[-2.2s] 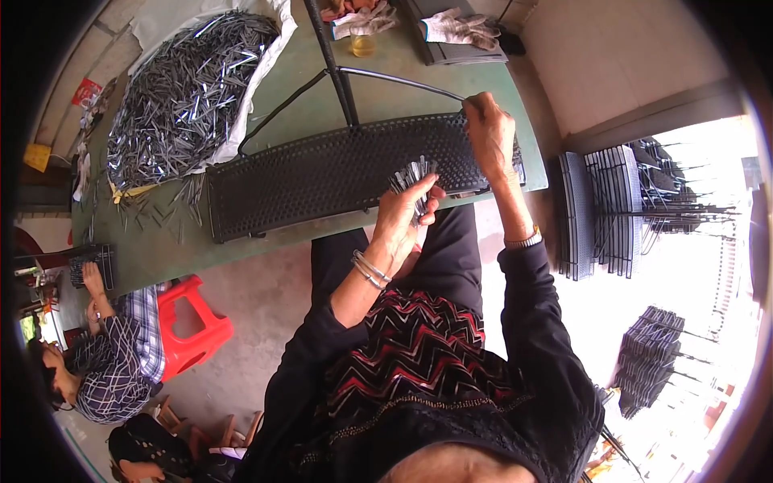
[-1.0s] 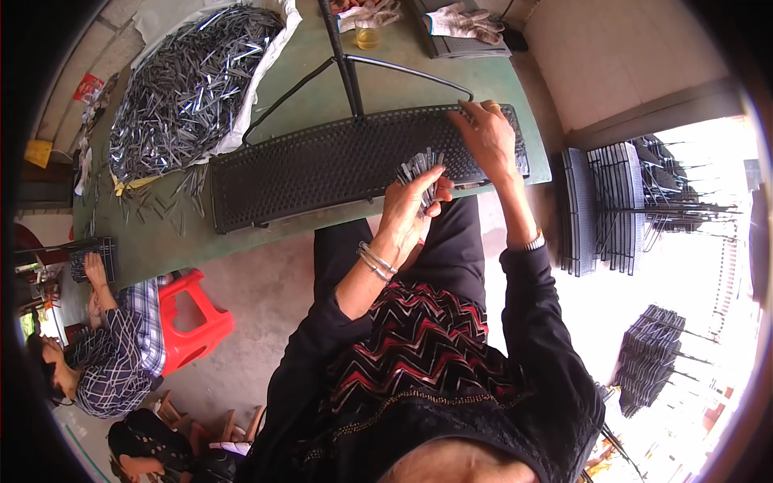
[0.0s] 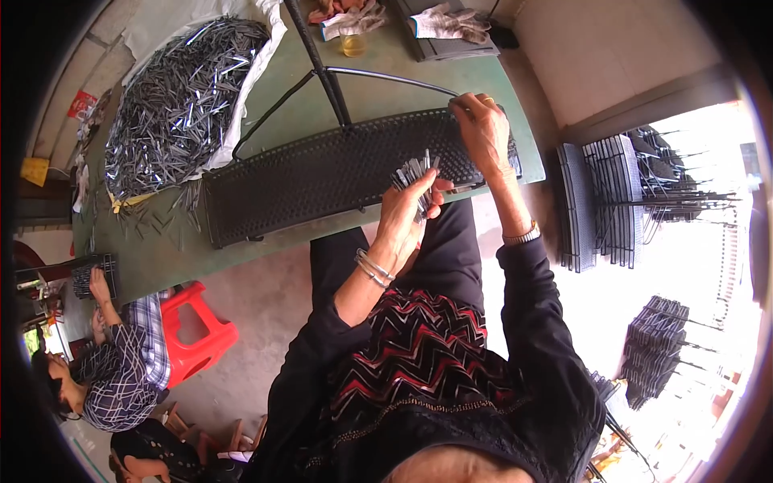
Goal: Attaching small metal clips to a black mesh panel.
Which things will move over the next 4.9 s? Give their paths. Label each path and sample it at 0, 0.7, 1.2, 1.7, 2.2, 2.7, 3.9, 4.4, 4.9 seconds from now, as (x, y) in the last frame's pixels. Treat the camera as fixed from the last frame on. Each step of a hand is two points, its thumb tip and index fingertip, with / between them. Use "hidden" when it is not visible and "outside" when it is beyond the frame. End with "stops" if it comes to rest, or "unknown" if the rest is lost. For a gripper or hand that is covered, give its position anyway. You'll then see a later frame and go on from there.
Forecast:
right hand: (457, 108)/(459, 103) (489, 107)/(491, 107) (467, 112)/(469, 109) (452, 156)/(450, 158) (483, 101)/(487, 102) (466, 113)/(469, 107) (485, 112)/(488, 112) (473, 111)/(476, 105) (451, 156)/(451, 157)

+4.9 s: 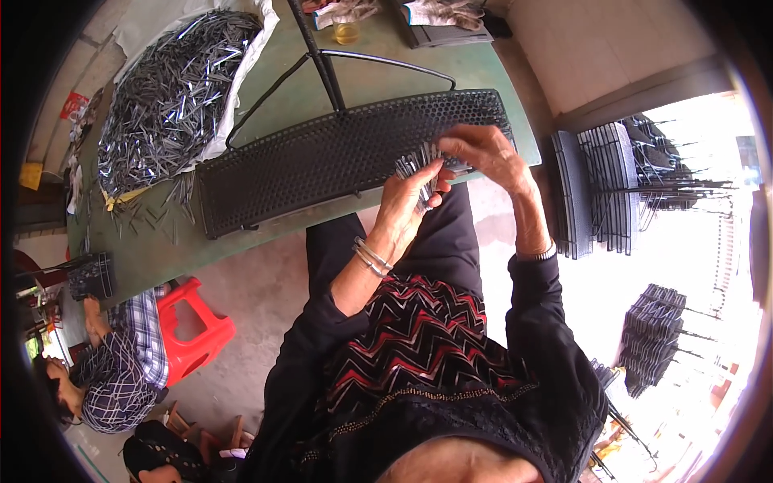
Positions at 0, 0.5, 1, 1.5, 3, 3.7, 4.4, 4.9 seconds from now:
bunch of small metal clips: (418, 165) (416, 171) (423, 175) (426, 172) (429, 173) stops
small metal clip: hidden hidden hidden hidden (457, 176) (502, 127) hidden hidden
left hand: (436, 161)/(440, 161) (438, 162)/(442, 165) (439, 167)/(447, 170) (443, 166)/(450, 171) (454, 170)/(458, 172) (449, 170)/(454, 174) (450, 173)/(456, 180) (453, 174)/(457, 182)
right hand: (447, 138)/(446, 140) (482, 129)/(479, 131) (493, 97)/(495, 99) (493, 96)/(492, 95) (463, 159)/(464, 168) (514, 114)/(514, 115) (497, 106)/(499, 103) (492, 106)/(496, 104)

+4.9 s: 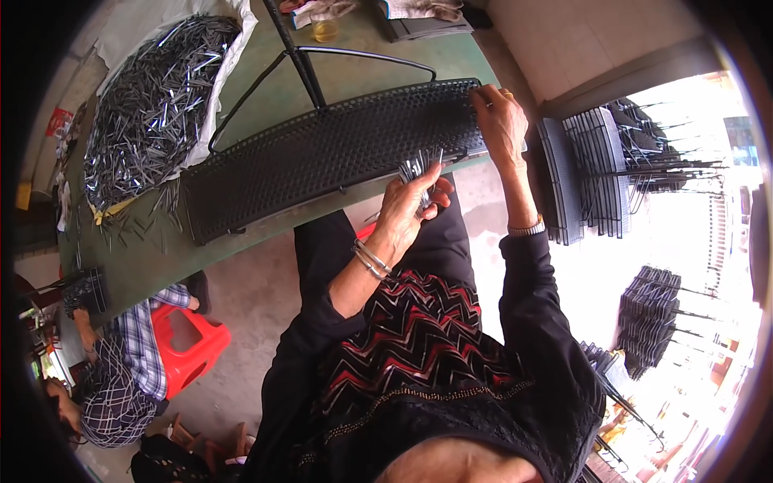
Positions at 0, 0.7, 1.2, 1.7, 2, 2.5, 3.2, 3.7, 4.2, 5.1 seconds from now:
bunch of small metal clips: (418, 169) (414, 176) (420, 181) (413, 179) (410, 181) (414, 181) (415, 181) (422, 180) (414, 184) (422, 185)
small metal clip: hidden hidden hidden hidden hidden hidden hidden (440, 167) (495, 137) hidden
left hand: (437, 165)/(442, 173) (439, 167)/(442, 171) (448, 177)/(450, 178) (426, 168)/(432, 169) (423, 170)/(429, 171) (430, 168)/(436, 172) (431, 168)/(439, 173) (443, 175)/(445, 176) (425, 168)/(433, 171) (440, 173)/(444, 183)
right hand: (474, 95)/(478, 93) (447, 160)/(445, 160) (453, 161)/(447, 161) (501, 111)/(500, 107) (496, 106)/(493, 105) (480, 108)/(482, 100) (478, 106)/(483, 100) (452, 166)/(448, 169) (513, 129)/(512, 125) (494, 114)/(494, 110)

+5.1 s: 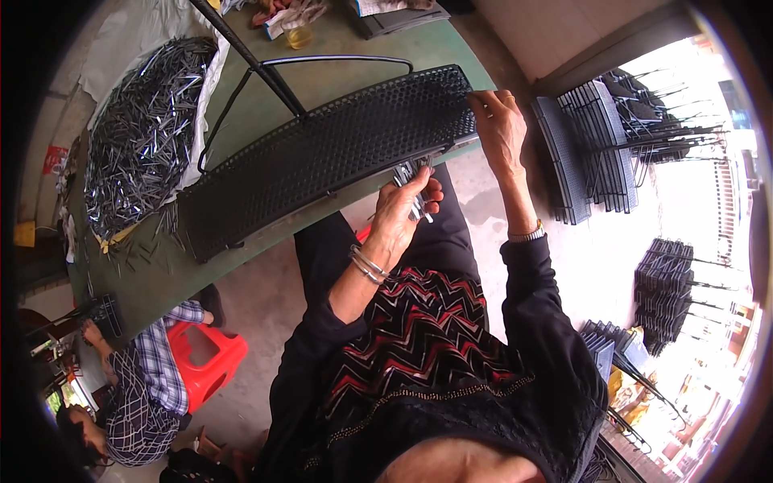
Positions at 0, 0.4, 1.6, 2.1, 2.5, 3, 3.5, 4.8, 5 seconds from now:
small metal clip: hidden hidden hidden (444, 173) (492, 116) (480, 113) hidden hidden hidden
left hand: (426, 166)/(432, 175) (430, 168)/(436, 177) (432, 168)/(437, 170) (433, 168)/(437, 170) (418, 160)/(426, 161) (419, 161)/(425, 163) (425, 163)/(431, 167) (442, 171)/(444, 170) (428, 159)/(433, 160)
right hand: (476, 98)/(477, 94) (473, 98)/(472, 93) (440, 164)/(437, 162) (460, 157)/(456, 156) (508, 112)/(509, 109) (495, 107)/(496, 106) (485, 107)/(486, 103) (452, 161)/(452, 164) (471, 133)/(469, 135)

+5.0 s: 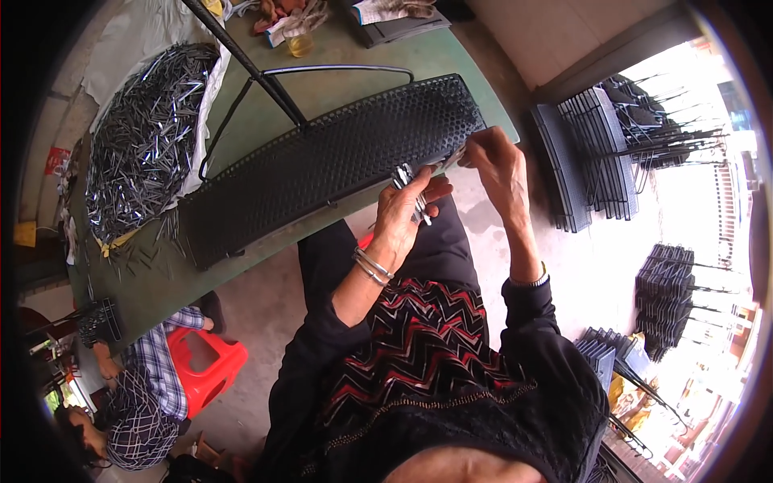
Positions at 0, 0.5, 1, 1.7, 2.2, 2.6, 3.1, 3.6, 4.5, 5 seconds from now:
bunch of small metal clips: (411, 186) (412, 194) (407, 189) (401, 183) (396, 181) (396, 179) (394, 181) (405, 189) (404, 181) (402, 177)
left hand: (430, 169)/(434, 170) (417, 170)/(430, 168) (416, 173)/(426, 174) (416, 167)/(424, 174) (418, 170)/(423, 174) (420, 172)/(423, 172) (413, 166)/(418, 169) (413, 172)/(422, 172) (417, 169)/(425, 176) (420, 165)/(424, 180)
right hand: (472, 144)/(470, 145) (458, 87)/(463, 86) (446, 89)/(449, 90) (435, 95)/(438, 88) (424, 160)/(427, 164) (426, 162)/(421, 164) (443, 143)/(440, 143) (461, 91)/(460, 89) (438, 89)/(441, 88) (450, 89)/(457, 93)

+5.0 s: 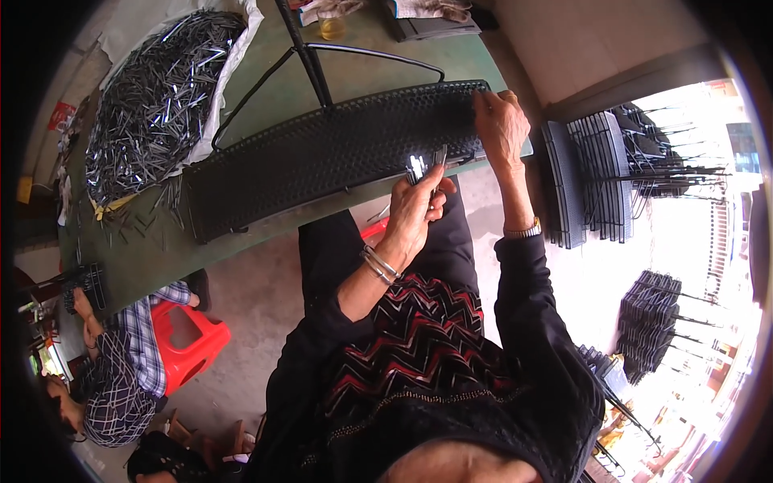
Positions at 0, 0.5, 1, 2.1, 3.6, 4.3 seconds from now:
right hand: (477, 95)/(482, 99) (458, 137)/(458, 130) (454, 163)/(450, 167) (483, 142)/(477, 146) (487, 114)/(492, 106) (515, 125)/(519, 123)

